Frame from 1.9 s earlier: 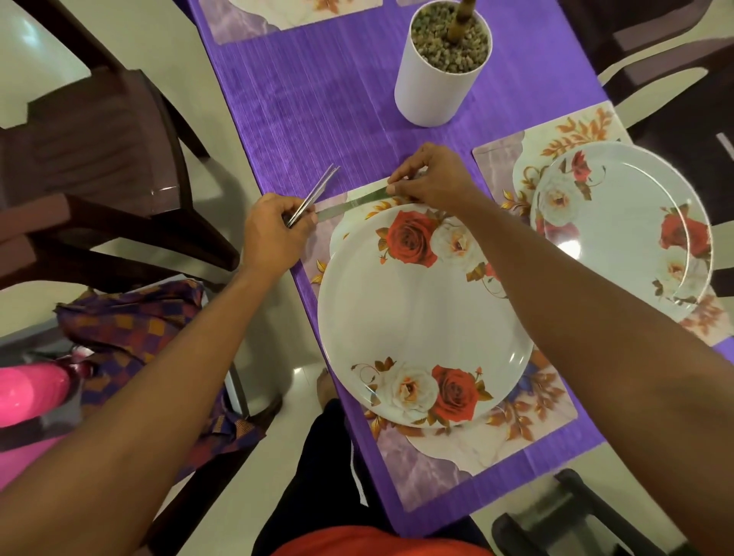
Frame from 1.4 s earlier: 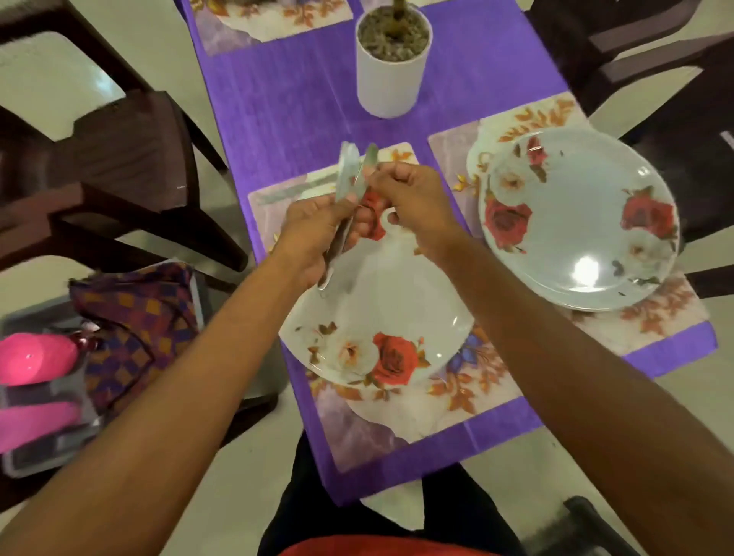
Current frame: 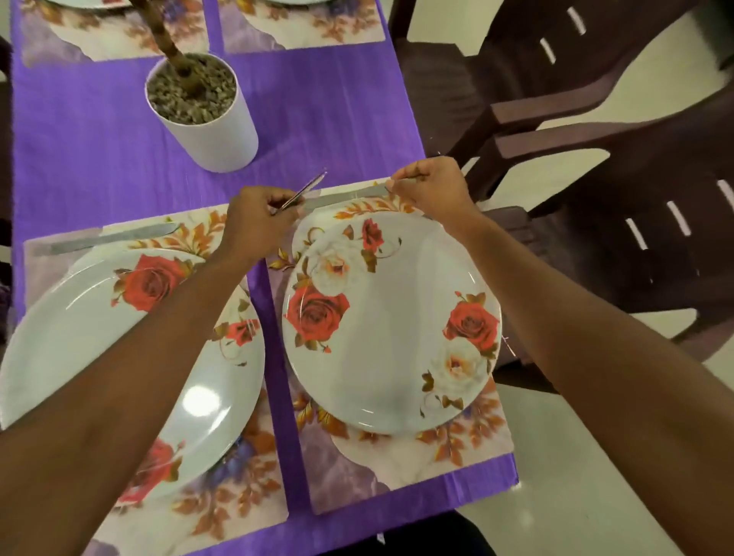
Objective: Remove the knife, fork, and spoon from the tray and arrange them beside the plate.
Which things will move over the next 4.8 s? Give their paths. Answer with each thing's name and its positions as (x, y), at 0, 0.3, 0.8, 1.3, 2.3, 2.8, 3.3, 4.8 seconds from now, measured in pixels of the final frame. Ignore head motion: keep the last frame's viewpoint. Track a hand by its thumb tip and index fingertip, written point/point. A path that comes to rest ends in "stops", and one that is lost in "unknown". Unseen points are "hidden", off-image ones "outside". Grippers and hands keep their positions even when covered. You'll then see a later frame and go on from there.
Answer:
steel table knife: (346, 196) (340, 200) (376, 131) (323, 193) (335, 203) (349, 200) (378, 196) hidden
steel table knives (bunch): (296, 195) (299, 200) (341, 180) (281, 168) (303, 191) (302, 189) (335, 163) outside
left hand: (305, 206)/(303, 197) (304, 207)/(299, 198) (339, 186)/(335, 176) (295, 180)/(288, 174) (310, 201)/(303, 198) (312, 200)/(303, 199) (332, 170)/(345, 180) outside
right hand: (389, 182)/(392, 184) (382, 187)/(388, 188) (366, 140)/(365, 140) (353, 185)/(347, 189) (362, 188)/(360, 182) (391, 191)/(390, 184) (425, 180)/(421, 182) outside

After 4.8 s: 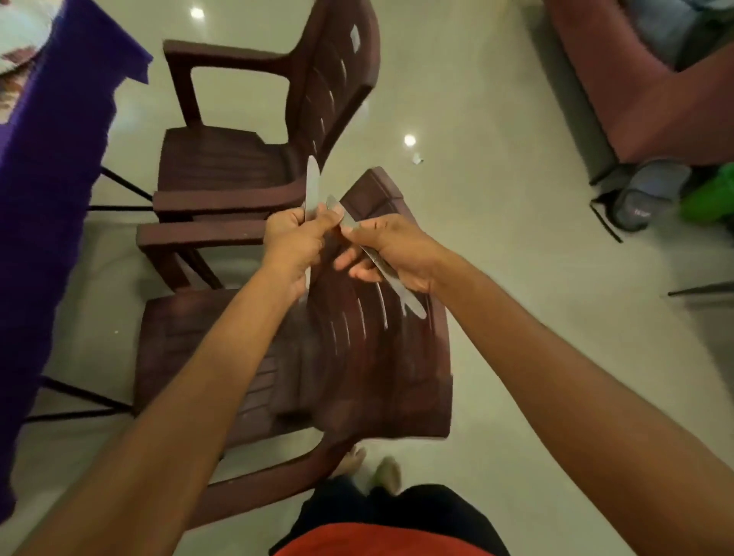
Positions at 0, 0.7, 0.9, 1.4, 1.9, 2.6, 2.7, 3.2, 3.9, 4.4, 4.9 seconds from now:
steel table knife: (376, 258) (355, 86) (325, 44) outside outside outside outside outside outside outside outside
steel table knives (bunch): (310, 224) (334, 95) (307, 53) outside outside outside outside outside outside outside outside
left hand: (341, 209)/(336, 220) (340, 77)/(336, 84) (313, 34)/(306, 46) outside outside outside outside outside outside/(48, 7) outside/(46, 6) outside
right hand: (346, 226)/(337, 246) (364, 79)/(370, 99) (336, 36)/(337, 52) outside outside outside outside outside outside outside outside

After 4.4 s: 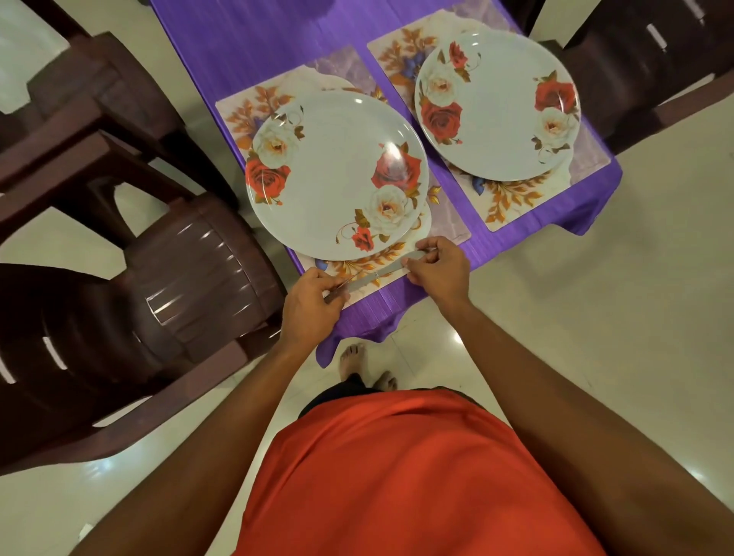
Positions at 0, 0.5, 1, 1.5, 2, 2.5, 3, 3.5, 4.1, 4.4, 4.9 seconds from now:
steel table knife: (384, 271) (376, 276) (368, 281) stops
steel table knives (bunch): (335, 293) (419, 227) (552, 173) (569, 173) (568, 174) (562, 176) (616, 136) stops
left hand: (347, 289)/(340, 274) (410, 208)/(421, 203) (511, 188)/(507, 184) (520, 193)/(512, 193) (523, 195)/(517, 189) (522, 196)/(513, 192) (591, 133)/(585, 133) (646, 62)/(646, 64) outside outside outside
right hand: (406, 256)/(418, 246) (431, 245)/(427, 243) (561, 185)/(555, 175) (588, 164)/(578, 162) (581, 167)/(575, 164) (578, 166)/(574, 162) (616, 117)/(609, 116) (662, 61)/(657, 61) outside outside outside

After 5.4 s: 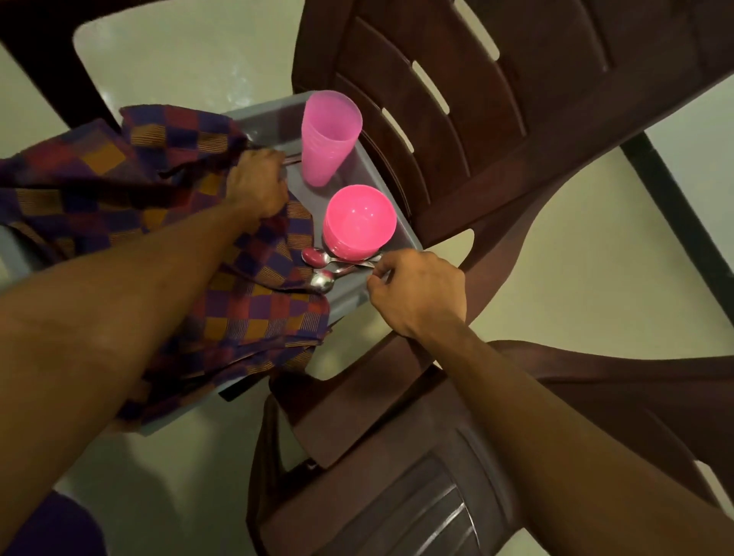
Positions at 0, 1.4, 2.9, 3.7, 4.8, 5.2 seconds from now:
steel forks (bunch): (287, 161) (250, 149) hidden hidden hidden hidden
left hand: (280, 180)/(277, 167) (235, 175)/(249, 172) unknown

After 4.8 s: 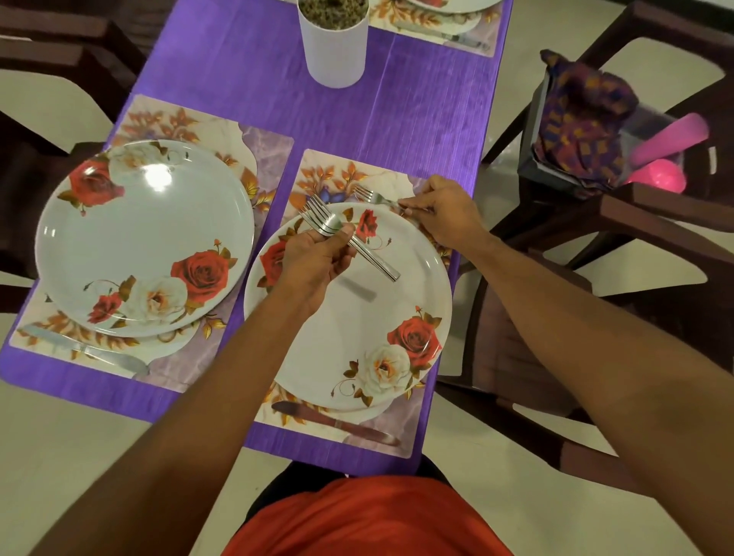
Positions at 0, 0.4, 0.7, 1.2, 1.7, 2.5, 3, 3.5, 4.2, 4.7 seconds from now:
steel forks (bunch): (350, 237) (353, 244) (351, 248) (353, 257) (167, 172) (128, 117) (135, 118) (70, 92) outside outside
steel fork: (388, 203) (387, 203) (385, 202) (373, 198) (373, 198) (373, 198) (373, 198) (373, 198) hidden hidden
steel fork: hidden hidden hidden hidden (254, 158) (177, 136) stops
left hand: (352, 229)/(352, 228) (355, 235)/(355, 235) (352, 238)/(350, 237) (355, 248)/(357, 248) (176, 162)/(183, 164) (139, 117)/(143, 121) (144, 123)/(147, 120) (79, 85)/(100, 102) outside outside
right hand: (407, 212)/(403, 201) (403, 216)/(399, 204) (406, 213)/(401, 200) (363, 217)/(358, 210) (284, 153)/(284, 150) (207, 133)/(220, 135) (204, 132)/(216, 136) (203, 136)/(205, 144) outside outside

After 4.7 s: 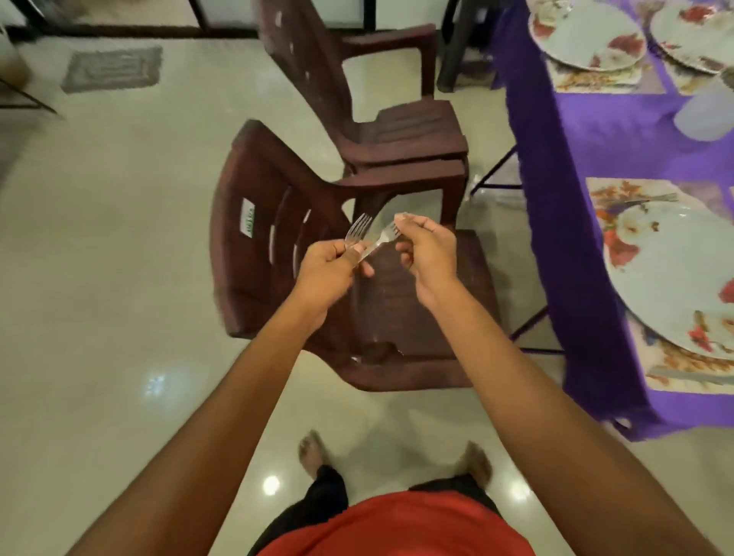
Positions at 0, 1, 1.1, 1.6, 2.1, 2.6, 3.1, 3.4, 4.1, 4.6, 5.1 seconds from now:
steel forks (bunch): (351, 241) (250, 25) (250, 0) outside outside outside outside outside (607, 6) stops
steel fork: (376, 244) (274, 41) (272, 16) outside outside outside outside outside (573, 4) (570, 10) (566, 18)
left hand: (359, 246)/(371, 261) (253, 28)/(253, 48) (253, 4)/(250, 24) outside outside outside outside outside (596, 3)/(595, 4) stops
right hand: (396, 221)/(398, 220) (299, 38)/(295, 34) (297, 13)/(293, 10) outside outside outside outside outside outside/(567, 4) (555, 4)/(556, 8) (544, 10)/(544, 16)

